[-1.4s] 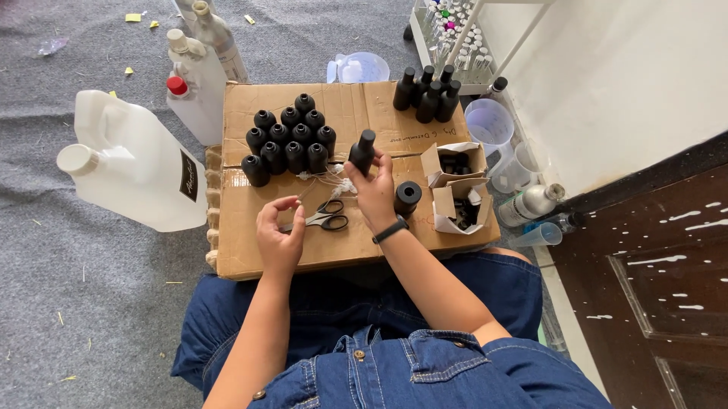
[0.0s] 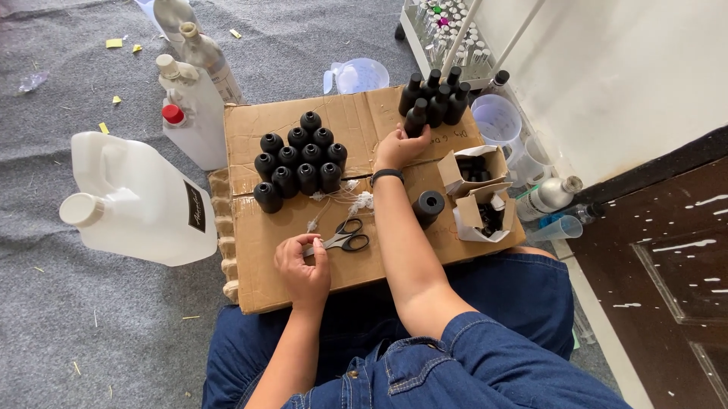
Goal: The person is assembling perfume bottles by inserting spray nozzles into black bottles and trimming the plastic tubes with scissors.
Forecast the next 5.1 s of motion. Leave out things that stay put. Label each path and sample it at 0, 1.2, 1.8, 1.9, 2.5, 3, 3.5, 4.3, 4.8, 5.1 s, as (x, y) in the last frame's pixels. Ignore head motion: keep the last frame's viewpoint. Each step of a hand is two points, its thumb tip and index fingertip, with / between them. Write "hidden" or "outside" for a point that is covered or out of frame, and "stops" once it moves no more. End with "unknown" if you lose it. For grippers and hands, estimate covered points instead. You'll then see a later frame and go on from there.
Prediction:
white spray nozzle with tube: (325, 195) (325, 195) (325, 195) (325, 195) (325, 195) (325, 195) (325, 195) (332, 196) (335, 197) (341, 206)
left hand: (319, 241)/(320, 240) (320, 240)/(320, 241) (317, 240)/(316, 241) (314, 240)/(314, 240) (312, 240)/(306, 230) (344, 249)/(348, 243) (345, 243)/(335, 222) (342, 240)/(332, 220) (342, 242)/(334, 224) (324, 241)/(320, 228)
right hand: (401, 131)/(430, 124) (389, 136)/(416, 117) (367, 188)/(359, 169) (363, 207)/(356, 182) (370, 218)/(347, 192) (364, 190)/(361, 178) (358, 191)/(358, 187) (361, 191)/(360, 193) (368, 189)/(366, 192) (376, 193)/(373, 192)

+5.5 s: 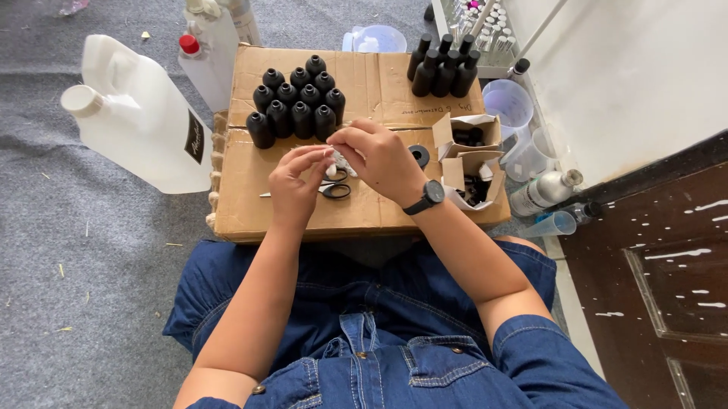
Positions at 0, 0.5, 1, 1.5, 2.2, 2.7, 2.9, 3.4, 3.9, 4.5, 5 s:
white spray nozzle with tube: (331, 159) (347, 133) (359, 129) (362, 153) (359, 163) (358, 163) (359, 161) (359, 163) (363, 163) (367, 160) (363, 165)
left hand: (335, 162)/(332, 152) (345, 129)/(340, 123) (355, 108)/(350, 115) (359, 133)/(356, 139) (373, 172)/(359, 156) (347, 152)/(349, 156) (364, 162)/(356, 156) (365, 165)/(356, 156) (354, 156)/(358, 165) (364, 167)/(356, 161) (354, 160)/(355, 158)
right hand: (337, 144)/(334, 143) (353, 147)/(348, 133) (368, 159)/(367, 134) (362, 161)/(359, 156) (364, 156)/(369, 158) (363, 159)/(364, 154) (367, 156)/(368, 151) (366, 156)/(368, 152) (370, 154)/(371, 154) (370, 151)/(372, 151) (367, 156)/(370, 157)

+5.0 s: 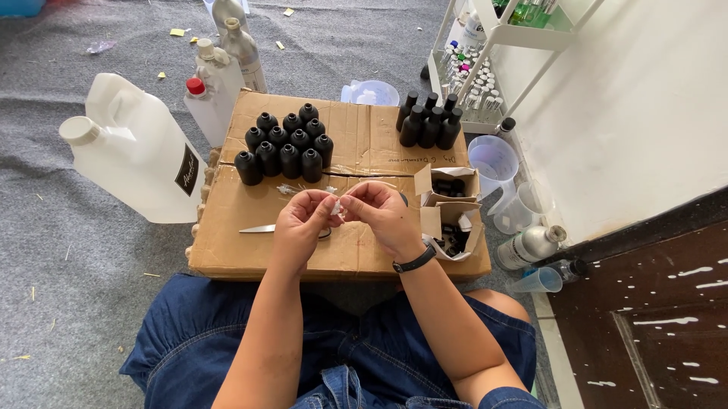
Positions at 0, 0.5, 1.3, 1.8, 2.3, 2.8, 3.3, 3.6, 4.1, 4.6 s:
left hand: (331, 200)/(333, 198) (326, 195)/(337, 206) (324, 193)/(339, 208) (329, 194)/(338, 214) (340, 209)/(333, 199) (319, 194)/(333, 208) (329, 200)/(333, 208) (322, 195)/(336, 211) (330, 201)/(334, 208) (325, 199)/(337, 217)
right hand: (344, 197)/(347, 197) (349, 190)/(351, 193) (342, 200)/(347, 195) (345, 198)/(349, 199) (350, 193)/(353, 194) (341, 200)/(344, 196) (341, 200)/(344, 197) (343, 199)/(347, 199) (348, 194)/(351, 196) (358, 186)/(360, 188)

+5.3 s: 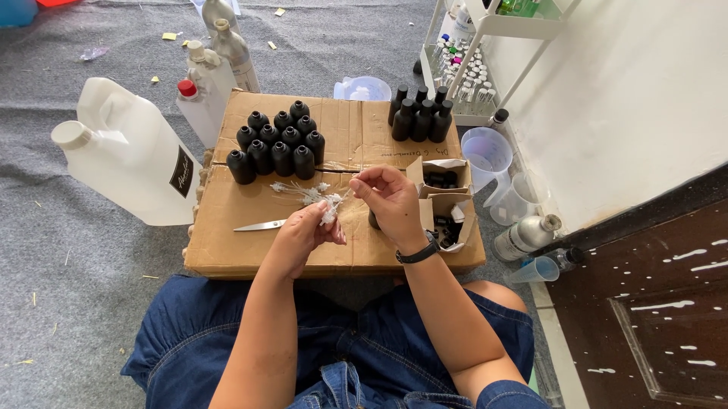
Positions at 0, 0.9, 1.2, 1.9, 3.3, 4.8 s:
left hand: (321, 199)/(326, 226) (321, 199)/(323, 228) (326, 203)/(326, 231) (322, 202)/(320, 231) (328, 200)/(332, 226) (336, 210)/(336, 207)
right hand: (353, 183)/(358, 178) (364, 174)/(367, 175) (368, 173)/(369, 174) (388, 162)/(387, 167) (340, 210)/(341, 206) (347, 195)/(348, 191)

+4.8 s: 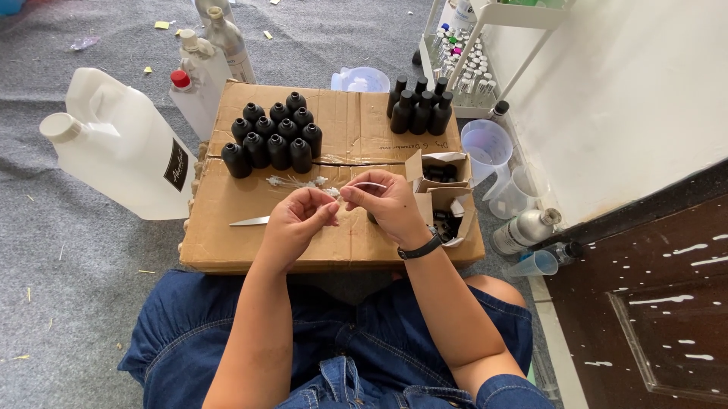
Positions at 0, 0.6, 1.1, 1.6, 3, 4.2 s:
white spray nozzle with tube: (342, 193) (336, 202) (331, 205) (314, 210) (264, 195) (297, 180)
black-handled scissors: (267, 220) (267, 220) (267, 220) (267, 220) (294, 224) (328, 198)
left hand: (334, 205)/(333, 202) (329, 203)/(333, 214) (322, 207)/(326, 219) (304, 212)/(309, 224) (258, 200)/(264, 201) (297, 185)/(299, 180)
right hand: (345, 190)/(346, 186) (351, 184)/(356, 181) (350, 177)/(356, 179) (344, 177)/(348, 179) (310, 222)/(310, 214) (331, 214)/(316, 219)

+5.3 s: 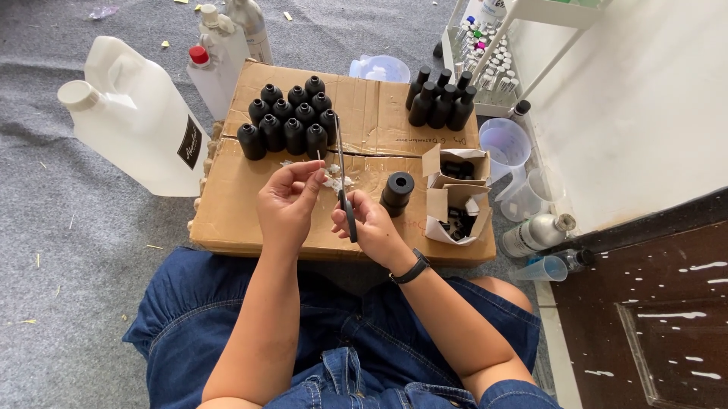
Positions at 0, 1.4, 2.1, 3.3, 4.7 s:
white spray nozzle with tube: (321, 168) (326, 174) (331, 176) (348, 175) (321, 213)
left hand: (324, 173)/(320, 165) (325, 172)/(323, 165) (330, 175)/(330, 165) (347, 163)/(350, 155) (310, 177)/(310, 177)
right hand: (332, 211)/(336, 209) (323, 219)/(338, 218) (325, 216)/(336, 218) (339, 196)/(347, 221) (325, 219)/(322, 209)

